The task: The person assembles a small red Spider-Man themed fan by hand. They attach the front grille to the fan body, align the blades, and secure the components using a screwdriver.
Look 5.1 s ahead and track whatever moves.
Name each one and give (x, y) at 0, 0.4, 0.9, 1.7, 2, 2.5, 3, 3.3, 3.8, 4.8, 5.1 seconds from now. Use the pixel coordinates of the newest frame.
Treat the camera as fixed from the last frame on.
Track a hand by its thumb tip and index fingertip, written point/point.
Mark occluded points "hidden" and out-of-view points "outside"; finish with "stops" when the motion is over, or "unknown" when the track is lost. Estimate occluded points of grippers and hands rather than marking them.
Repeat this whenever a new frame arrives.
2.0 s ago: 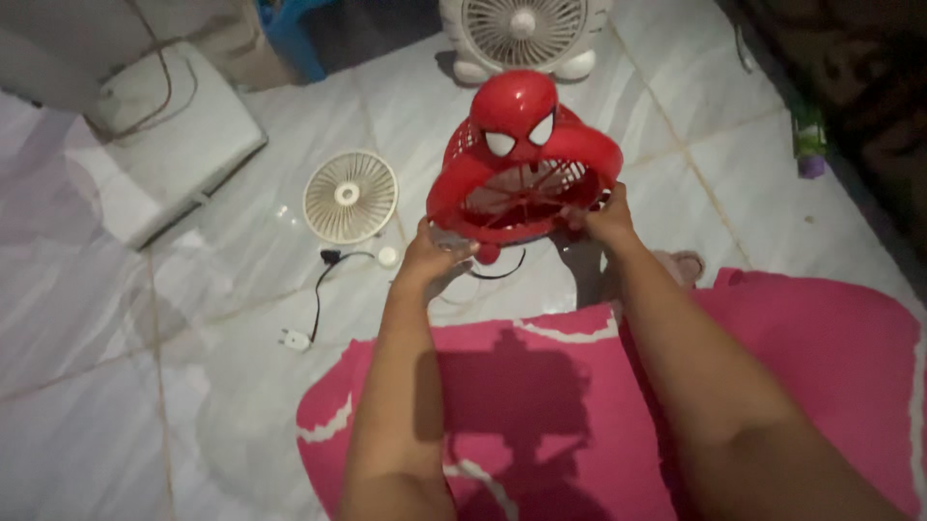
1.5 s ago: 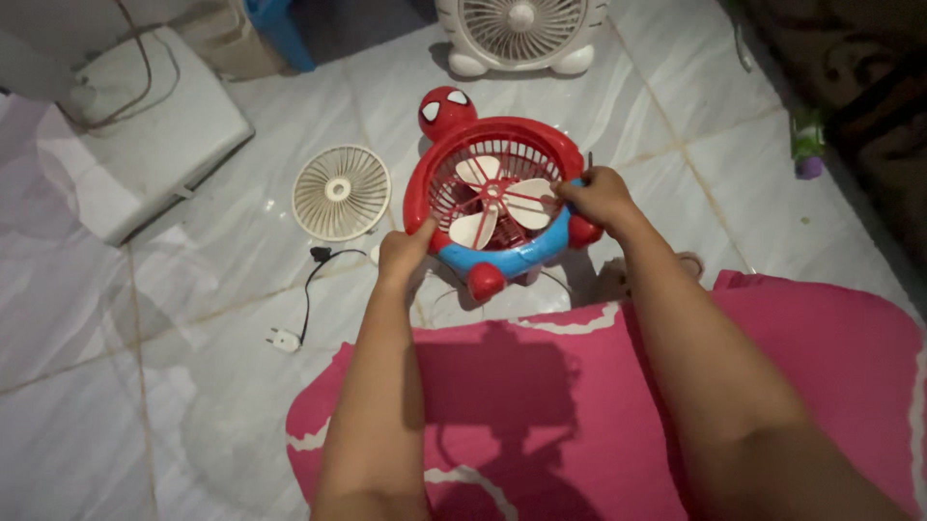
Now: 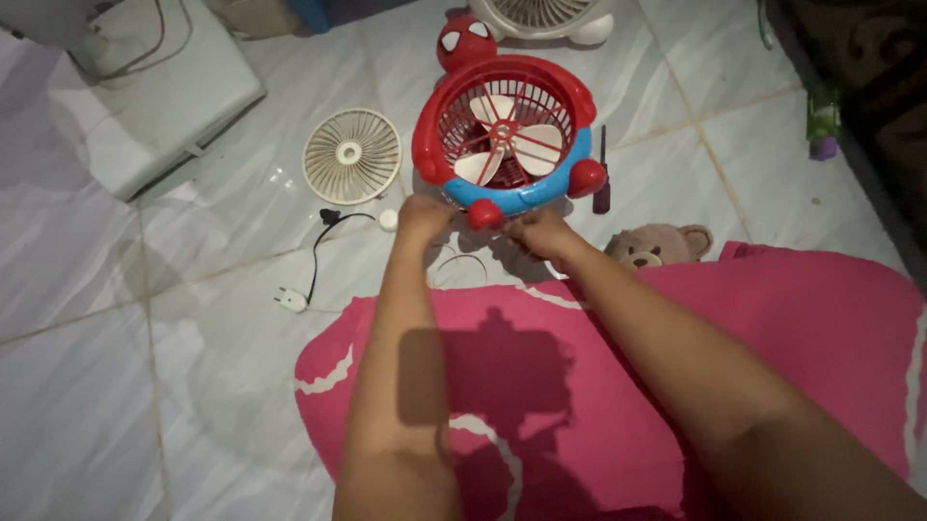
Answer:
left hand: (457, 212)/(449, 216) (474, 190)/(468, 197) (501, 197)/(497, 189) (492, 197)/(492, 182) (488, 195)/(481, 168) (499, 204)/(492, 173) (500, 204)/(490, 174) (501, 201)/(488, 172) (504, 198)/(510, 178) (429, 208)/(432, 210) (480, 221)/(478, 228)
right hand: (508, 229)/(507, 233) (514, 207)/(519, 214) (515, 204)/(512, 198) (511, 202)/(508, 184) (512, 201)/(511, 193) (514, 197)/(511, 188) (514, 197)/(514, 187) (518, 201)/(513, 189) (513, 199)/(508, 202) (570, 218)/(557, 208) (549, 227)/(549, 210)

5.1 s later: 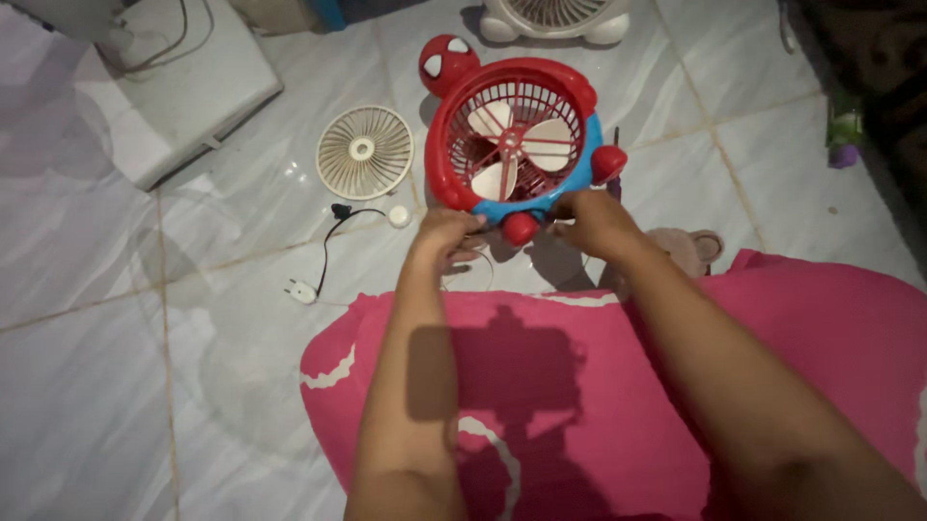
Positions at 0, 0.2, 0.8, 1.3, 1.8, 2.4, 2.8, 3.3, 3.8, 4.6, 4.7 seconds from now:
short black wire: (327, 237) (327, 237) (327, 237) (393, 185) (625, 194) (623, 176) (566, 174) (550, 187) (543, 193) (552, 189) (553, 189)
left hand: (483, 223)/(481, 230) (412, 199)/(409, 213) (338, 221)/(339, 219) (382, 191)/(383, 187) (584, 230)/(587, 227) (544, 220)/(549, 230) (545, 189)/(534, 203) (540, 192)/(539, 183) (537, 208)/(530, 178) (545, 198)/(545, 186) (552, 196)/(547, 188)
right hand: (552, 231)/(553, 214) (563, 206)/(564, 187) (549, 165)/(549, 151) (545, 173)/(541, 163) (621, 182)/(616, 189) (612, 172)/(607, 181) (574, 170)/(574, 161) (567, 192)/(562, 182) (557, 192)/(565, 184) (564, 175)/(558, 178) (563, 176)/(559, 175)

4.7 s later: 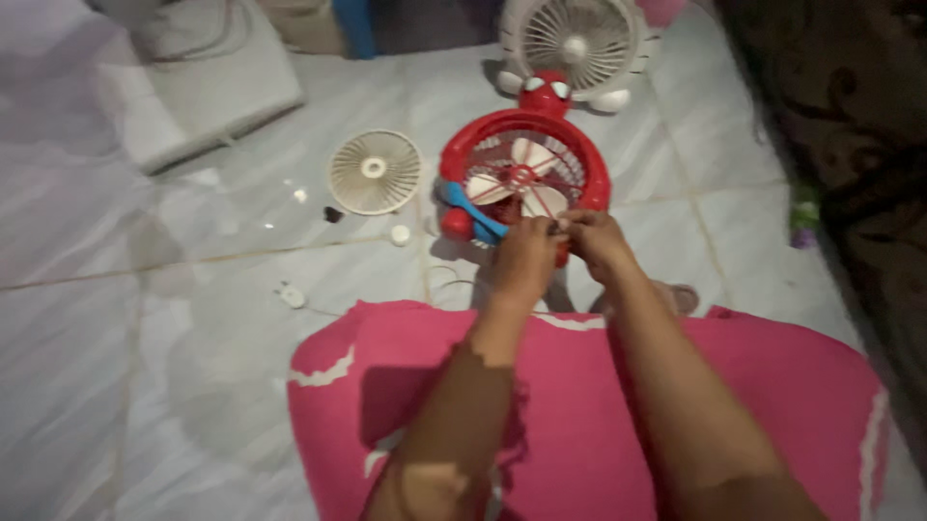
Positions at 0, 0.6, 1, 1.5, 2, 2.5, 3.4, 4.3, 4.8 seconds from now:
red Spider-Man fan: (523, 178) (523, 178) (523, 178) (527, 184) (529, 192) (540, 201) stops
dark-handled screwdriver: (618, 226) (618, 226) (618, 226) (618, 226) hidden hidden (666, 162) (660, 110) (649, 117)
small black plastic knob: (333, 214) (333, 214) (333, 214) (333, 214) (333, 214) (326, 212) (534, 179) (543, 188) (544, 193)
short black wire: (558, 230) (587, 235) (575, 232) hidden hidden hidden hidden hidden hidden
left hand: (553, 238)/(549, 230) (506, 246)/(502, 243) (535, 259)/(526, 251) (462, 161)/(439, 161) (466, 191)/(445, 189) (365, 217)/(359, 211) (544, 191)/(538, 175) (542, 206)/(540, 183) (537, 208)/(543, 187)
right hand: (561, 222)/(557, 221) (606, 227)/(608, 223) (582, 229)/(587, 224) (593, 178)/(609, 194) (600, 169)/(612, 169) (623, 225)/(629, 232) (673, 187)/(688, 184) (659, 139)/(668, 133) (649, 145)/(658, 137)

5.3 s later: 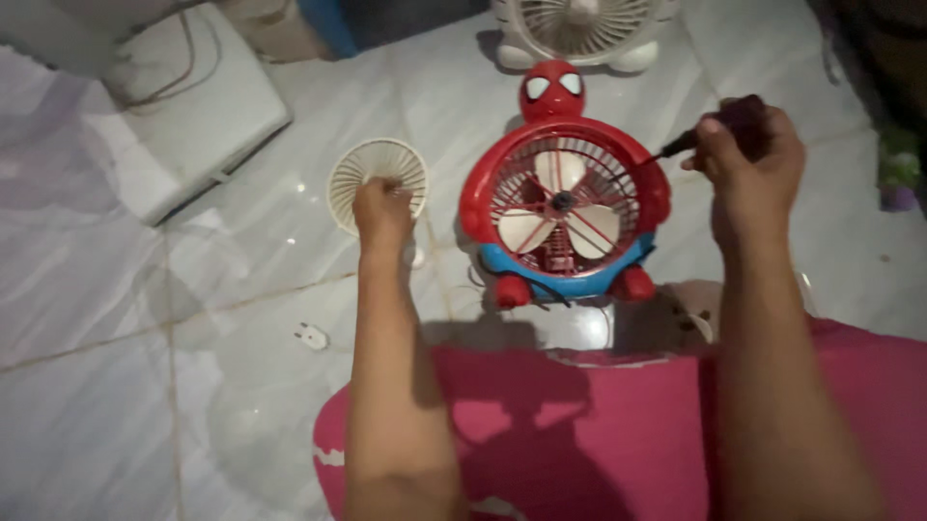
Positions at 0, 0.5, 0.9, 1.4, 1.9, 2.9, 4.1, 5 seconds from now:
red Spider-Man fan: (562, 204) (562, 204) (562, 204) (562, 204) (562, 204) (562, 204) (547, 211) (522, 172)
dark-handled screwdriver: (684, 142) (647, 132) (648, 132) (668, 140) (663, 139) (622, 160) (692, 135) (706, 171)
small black plastic knob: (562, 201) (562, 201) (562, 201) (570, 198) (580, 194) (581, 195) (597, 209) (597, 209)
left hand: (405, 194)/(402, 187) (414, 233)/(409, 236) (409, 209)/(408, 208) (580, 198)/(579, 189) (570, 205)/(569, 197) (569, 207)/(567, 196) (489, 212)/(450, 212) (442, 176)/(393, 155)
right hand: (708, 123)/(722, 107) (670, 122)/(685, 102) (669, 118)/(685, 103) (684, 121)/(707, 96) (672, 126)/(698, 104) (634, 139)/(656, 125) (724, 103)/(741, 99) (728, 120)/(729, 125)

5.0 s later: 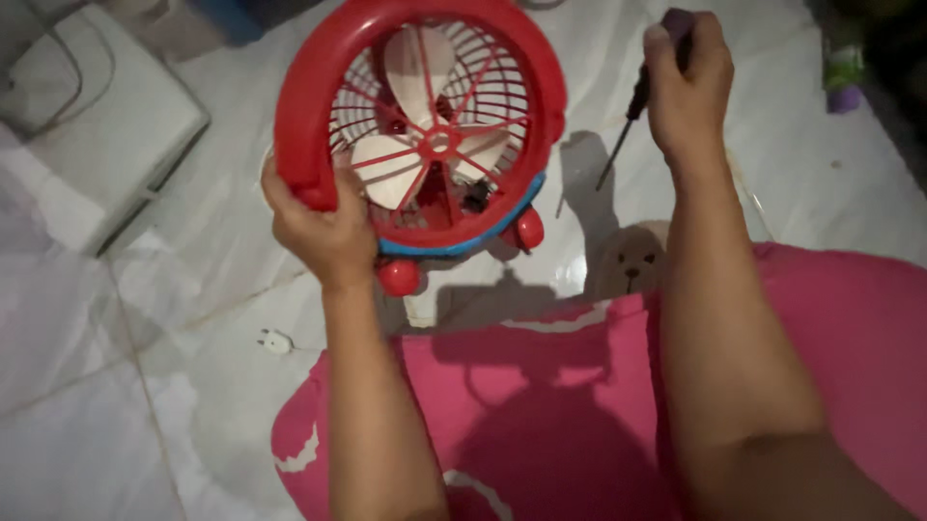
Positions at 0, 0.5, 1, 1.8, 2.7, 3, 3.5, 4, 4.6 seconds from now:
red Spider-Man fan: (432, 137) (444, 137) (409, 108) (278, 116) (502, 170) (502, 166) (495, 175) (498, 181) (494, 206)
dark-handled screwdriver: (639, 101) (644, 152) (564, 175) (499, 90) (693, 136) (656, 131) (602, 122) (597, 120) (577, 118)
left hand: (341, 158)/(281, 145) (376, 168)/(306, 147) (327, 171)/(231, 151) (204, 160)/(130, 170) (433, 175)/(410, 179) (433, 172)/(408, 171) (541, 236)/(535, 235) (600, 237)/(545, 241) (611, 252)/(578, 222)
right hand: (653, 39)/(657, 44) (594, 90)/(611, 108) (552, 181)/(559, 174) (480, 96)/(482, 83) (647, 119)/(657, 105) (626, 95)/(629, 86) (594, 101)/(593, 89) (588, 111)/(588, 98) (571, 126)/(573, 107)

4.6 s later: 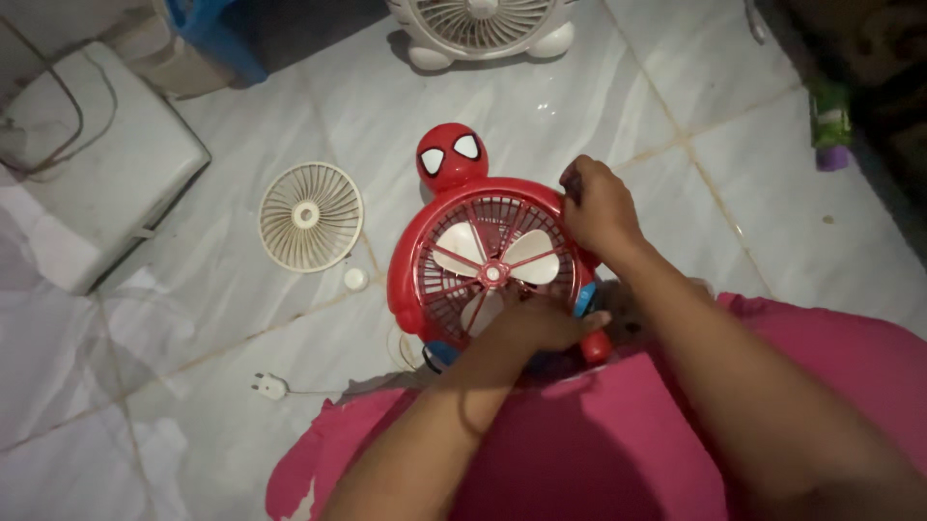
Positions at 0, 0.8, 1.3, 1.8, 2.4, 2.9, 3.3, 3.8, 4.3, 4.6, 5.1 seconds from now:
red Spider-Man fan: (494, 269) (484, 275) (479, 272) (476, 275) (475, 286) (456, 296) (466, 287) stops
dark-handled screwdriver: (575, 191) (557, 197) (553, 202) (550, 200) (549, 237) (536, 256) (531, 244) (518, 234) (527, 231) stops
left hand: (608, 320)/(575, 285) (598, 322)/(556, 313) (589, 319)/(547, 298) (574, 341)/(530, 329) (492, 271)/(481, 253) (478, 265)/(471, 250) (484, 279)/(480, 272) (480, 281)/(471, 265) (483, 286)/(481, 271) stops
right hand: (569, 198)/(571, 181) (554, 206)/(555, 189) (549, 208)/(552, 192) (547, 206)/(549, 188) (551, 244)/(538, 221) (520, 256)/(518, 245) (500, 257)/(504, 242) (493, 254)/(495, 242) (506, 256)/(515, 240) (509, 257)/(507, 242) (508, 260)/(506, 241)

